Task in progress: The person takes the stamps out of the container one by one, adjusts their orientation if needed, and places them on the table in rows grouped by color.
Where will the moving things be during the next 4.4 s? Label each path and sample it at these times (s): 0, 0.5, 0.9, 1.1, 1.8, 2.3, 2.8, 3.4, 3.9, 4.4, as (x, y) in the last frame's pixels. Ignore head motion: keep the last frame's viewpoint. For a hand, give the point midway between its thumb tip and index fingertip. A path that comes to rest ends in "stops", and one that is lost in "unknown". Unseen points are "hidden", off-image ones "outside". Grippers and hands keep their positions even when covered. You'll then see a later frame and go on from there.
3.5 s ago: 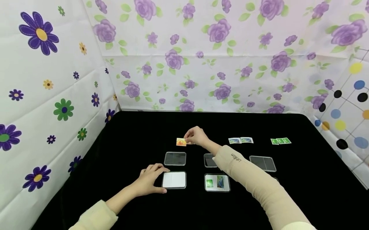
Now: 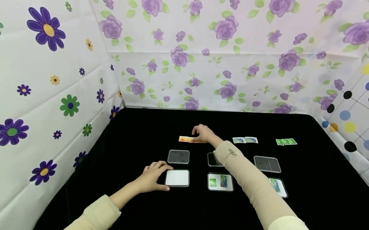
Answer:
left hand: (170, 177) (171, 176) (174, 173) (178, 172) (192, 171) (201, 170) (207, 172) (208, 176) stops
right hand: (190, 138) (194, 138) (198, 139) (199, 139) (206, 142) (214, 146) (220, 155) (222, 166) (223, 172) (218, 178)

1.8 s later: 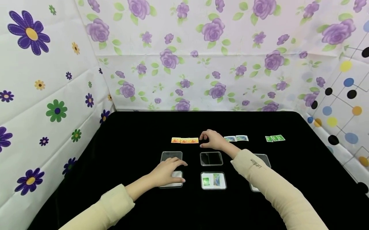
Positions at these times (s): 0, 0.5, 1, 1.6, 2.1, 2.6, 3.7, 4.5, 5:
left hand: (184, 171) (193, 170) (200, 172) (201, 176) (201, 178) stops
right hand: (198, 142) (206, 146) (212, 154) (214, 165) (215, 171) (211, 177) (204, 178) stops

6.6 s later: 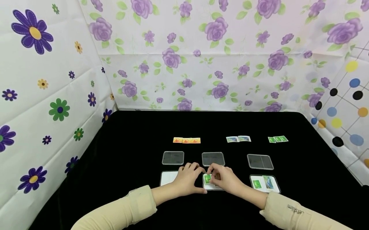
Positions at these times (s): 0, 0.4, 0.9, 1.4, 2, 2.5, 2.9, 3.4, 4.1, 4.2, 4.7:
small green stamp: (208, 178) (211, 175) (216, 170) (227, 164) (235, 160) (244, 154) (249, 148) (256, 140) (263, 136) stops
right hand: (206, 176) (209, 174) (215, 169) (225, 163) (232, 159) (242, 152) (247, 146) (254, 138) (260, 135) stops

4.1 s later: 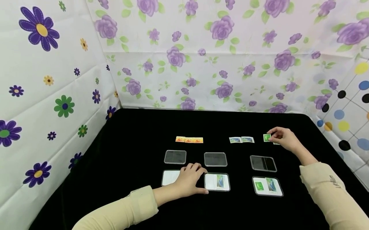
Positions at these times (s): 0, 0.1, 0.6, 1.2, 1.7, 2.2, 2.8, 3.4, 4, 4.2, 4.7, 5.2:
right hand: (264, 136) (264, 136) (265, 136) (265, 139) (266, 138) (265, 138) (268, 137) (266, 139) (266, 142) (263, 144) (256, 146) (242, 151)

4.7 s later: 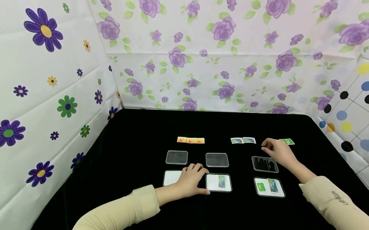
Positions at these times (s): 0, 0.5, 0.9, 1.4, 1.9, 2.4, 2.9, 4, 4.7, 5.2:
right hand: (258, 147) (244, 151) (237, 156) (228, 168) (224, 174) (222, 178) stops

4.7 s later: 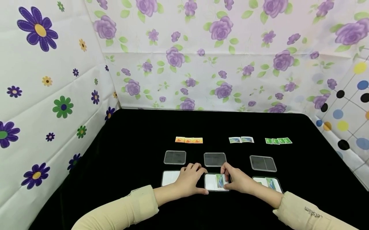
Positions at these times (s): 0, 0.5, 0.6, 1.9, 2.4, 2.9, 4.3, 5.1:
blue landscape stamp: (220, 181) (220, 182) (220, 182) (223, 179) (224, 179) (228, 173) (228, 151) (224, 141)
right hand: (220, 179) (219, 179) (219, 178) (222, 177) (223, 176) (226, 169) (225, 148) (222, 137)

